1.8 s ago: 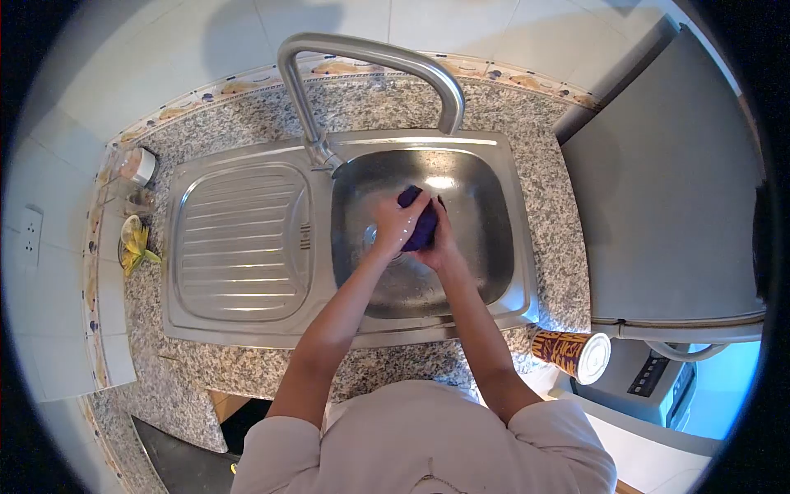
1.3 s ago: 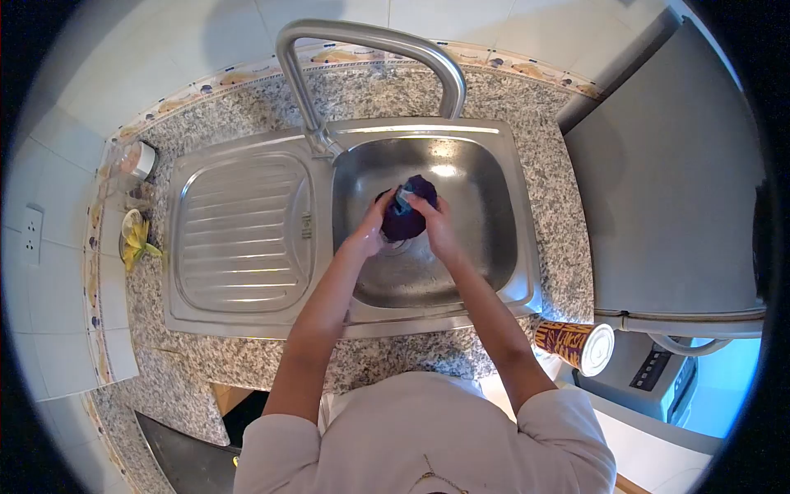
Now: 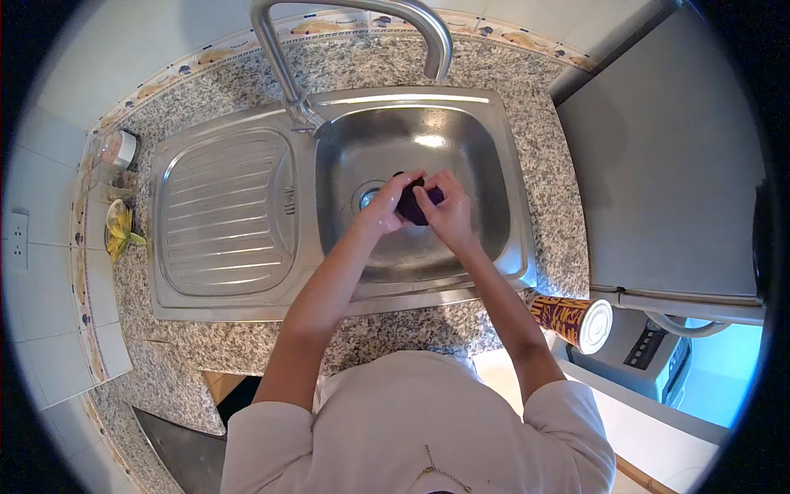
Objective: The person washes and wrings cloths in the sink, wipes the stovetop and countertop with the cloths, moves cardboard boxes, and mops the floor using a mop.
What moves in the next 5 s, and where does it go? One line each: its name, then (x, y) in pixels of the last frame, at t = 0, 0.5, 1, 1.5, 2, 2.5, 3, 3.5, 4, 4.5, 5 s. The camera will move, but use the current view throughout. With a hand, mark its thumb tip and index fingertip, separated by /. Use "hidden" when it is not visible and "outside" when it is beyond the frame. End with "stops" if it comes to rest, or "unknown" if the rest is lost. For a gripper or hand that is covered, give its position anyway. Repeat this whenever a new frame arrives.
purple cloth: (416, 203) (453, 203) (384, 181) (400, 163) (446, 172) (404, 194) (369, 214) (420, 184) (360, 281) (365, 308) (560, 155)
blue cloth: hidden hidden hidden hidden hidden hidden hidden (469, 216) (357, 315) (391, 312) (542, 167)
left hand: (418, 169)/(428, 180) (463, 193)/(452, 184) (390, 137)/(401, 149) (399, 125)/(414, 141) (470, 142)/(451, 144) (392, 182)/(394, 190) (361, 177)/(370, 183) (364, 210)/(399, 207) (345, 254)/(366, 256) (348, 259)/(371, 263) (280, 288)/(297, 283)
right hand: (414, 191)/(423, 185) (461, 154)/(419, 155) (374, 176)/(381, 167) (388, 168)/(394, 149) (461, 131)/(432, 133) (371, 221)/(372, 219) (388, 203)/(393, 206) (448, 198)/(450, 201) (362, 323)/(343, 313) (391, 336)/(379, 321) (537, 150)/(550, 157)

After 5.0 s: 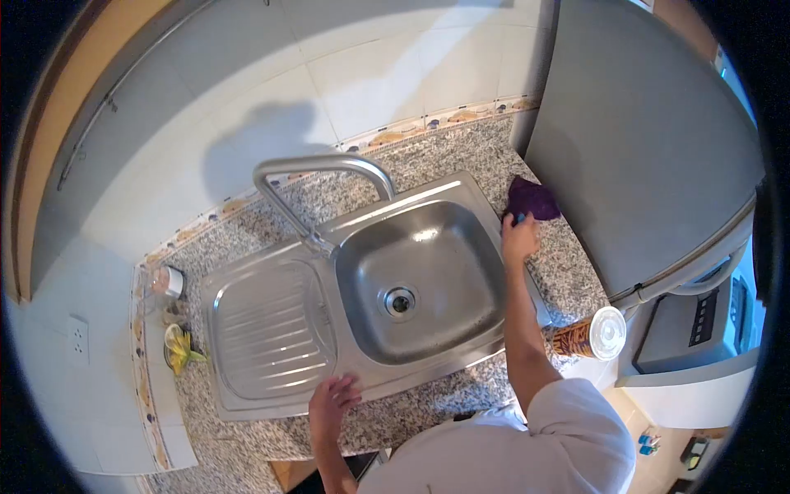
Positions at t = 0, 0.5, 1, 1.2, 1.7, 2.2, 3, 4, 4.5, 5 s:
purple cloth: (531, 200) (353, 235) (397, 383) (442, 402) (562, 464) (558, 468) hidden (520, 417) (652, 435) (675, 403)
blue cloth: (520, 219) (486, 289) (432, 377) (468, 393) (581, 441) (562, 464) hidden hidden (648, 436) (671, 408)
left hand: (326, 378)/(340, 374) (313, 326)/(334, 314) (361, 346)/(368, 331) (404, 362)/(436, 364) (566, 457)/(562, 451) (565, 445)/(558, 440) (458, 390)/(453, 377) (527, 393)/(533, 388) (649, 428)/(644, 424) (681, 399)/(671, 405)
right hand: (509, 207)/(524, 206) (363, 236)/(363, 241) (449, 398)/(441, 372) (487, 403)/(460, 395) (584, 456)/(583, 440) (597, 470)/(563, 467) (339, 336)/(352, 330) (517, 441)/(549, 413) (642, 456)/(650, 443) (654, 462)/(654, 459)

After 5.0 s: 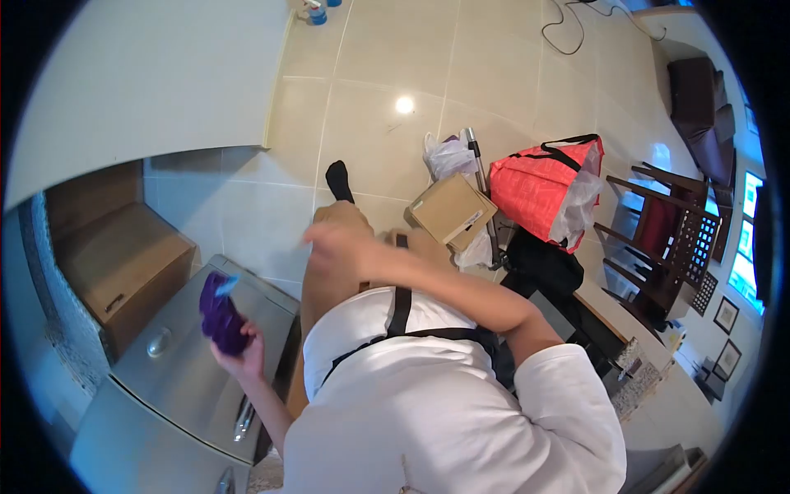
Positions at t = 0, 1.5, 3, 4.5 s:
purple cloth: (221, 316) (269, 25) (235, 115) (297, 139)
blue cloth: (226, 287) (301, 16) hidden hidden
white plastic bag with purple package: (449, 157) (449, 157) (449, 157) (592, 236)
left hand: (212, 335)/(228, 312) (258, 17)/(266, 27) (229, 105)/(224, 110) (299, 122)/(289, 131)
right hand: (321, 255)/(314, 240) (457, 188)/(453, 192) (440, 136)/(438, 136) (599, 279)/(600, 280)

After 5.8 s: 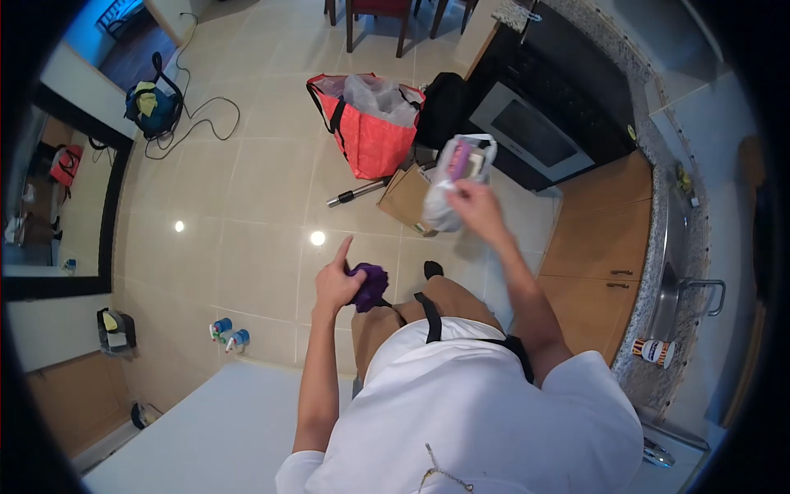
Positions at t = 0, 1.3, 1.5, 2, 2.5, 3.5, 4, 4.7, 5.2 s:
purple cloth: (368, 285) (499, 158) (560, 153) (638, 164) (600, 77) (586, 75) (663, 274) (672, 186) (632, 94)
blue cloth: hidden hidden hidden hidden (604, 97) (588, 98) (651, 275) (665, 189) (618, 88)
white plastic bag with purple package: (457, 179) (504, 147) (555, 147) (573, 158) (511, 144) (539, 137) (675, 174) (671, 167) (671, 167)
left hand: (362, 270)/(349, 236) (502, 149)/(500, 141) (574, 152)/(570, 140) (574, 137)/(575, 141) (524, 136)/(521, 139) (555, 125)/(553, 123) (674, 134)/(673, 138) (675, 158)/(669, 155) (601, 48)/(604, 56)
right hand: (450, 193)/(453, 191) (490, 167)/(506, 134) (549, 161)/(559, 147) (644, 167)/(641, 152) (591, 72)/(595, 72) (593, 78)/(585, 69) (668, 281)/(666, 281) (676, 190)/(670, 188) (657, 105)/(651, 99)

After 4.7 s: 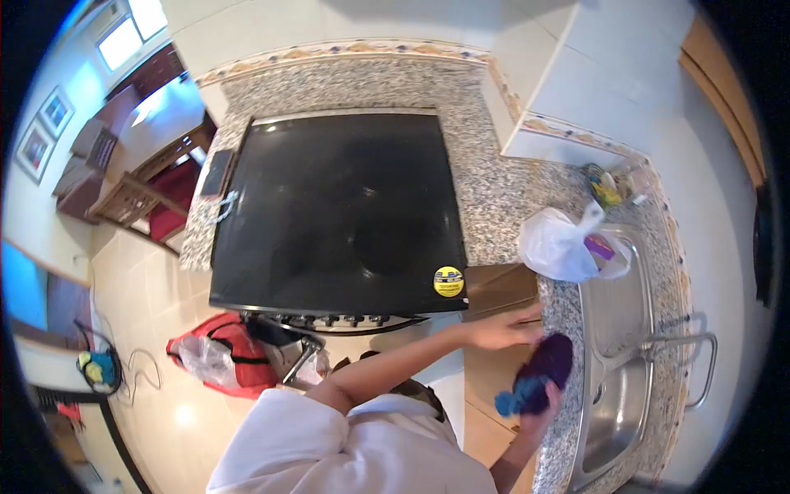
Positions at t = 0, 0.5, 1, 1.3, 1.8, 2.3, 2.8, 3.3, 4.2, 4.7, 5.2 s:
purple cloth: (546, 368) (385, 276) (406, 238) (424, 151) (415, 180) (288, 148) (427, 91) (422, 121) (463, 103) (482, 126) (485, 115)
blue cloth: (518, 398) (322, 317) (337, 317) (344, 317) (253, 285) (245, 282) (240, 250) (250, 228) (274, 210) stops
left hand: (538, 326)/(537, 292) (258, 253)/(280, 253) (385, 315)/(401, 293) (340, 306)/(319, 300) (255, 261)/(241, 250) (254, 289)/(248, 280) (254, 257)/(241, 240) (272, 221)/(255, 205) (297, 199)/(279, 184) unknown
right hand: (549, 385)/(543, 366) (453, 235)/(437, 225) (393, 241)/(404, 214) (392, 148)/(405, 136) (397, 183)/(406, 169) (275, 152)/(273, 139) (415, 93)/(419, 90) (421, 121)/(422, 114) (460, 113)/(466, 110) (493, 127)/(498, 124) (492, 128)/(495, 120)

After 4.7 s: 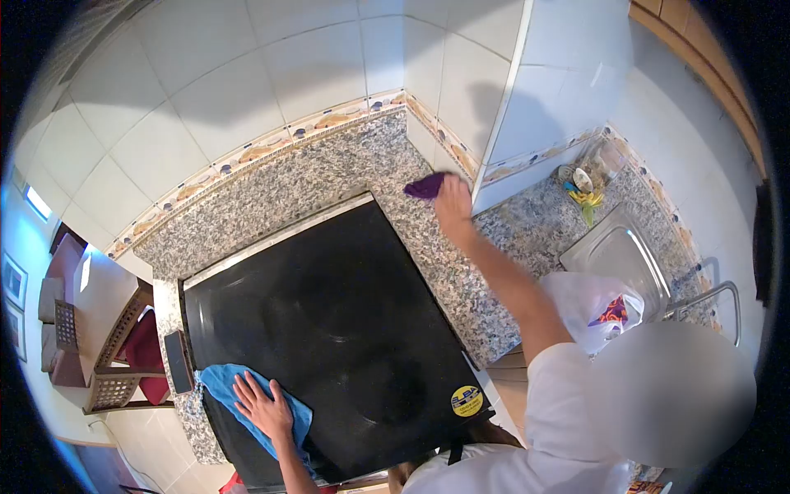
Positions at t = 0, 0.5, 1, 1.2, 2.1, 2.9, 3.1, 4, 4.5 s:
purple cloth: (428, 186) (426, 169) (434, 237) (337, 274) (217, 346) (217, 346) (217, 346) (295, 250) (205, 330)
blue cloth: (254, 403) (253, 403) (255, 398) (259, 451) (223, 450) (217, 444) (210, 435) (177, 365) (194, 430)
smartphone with beaded strap: (179, 362) (179, 362) (179, 362) (179, 362) (178, 363) (166, 271) (193, 253) (202, 253) (202, 253)
right hand: (445, 192)/(449, 184) (443, 191)/(443, 178) (426, 228)/(414, 218) (304, 302)/(292, 286) (175, 370)/(166, 369) (175, 286)/(169, 254) (198, 269)/(198, 243) (266, 276)/(278, 254) (190, 357)/(180, 334)

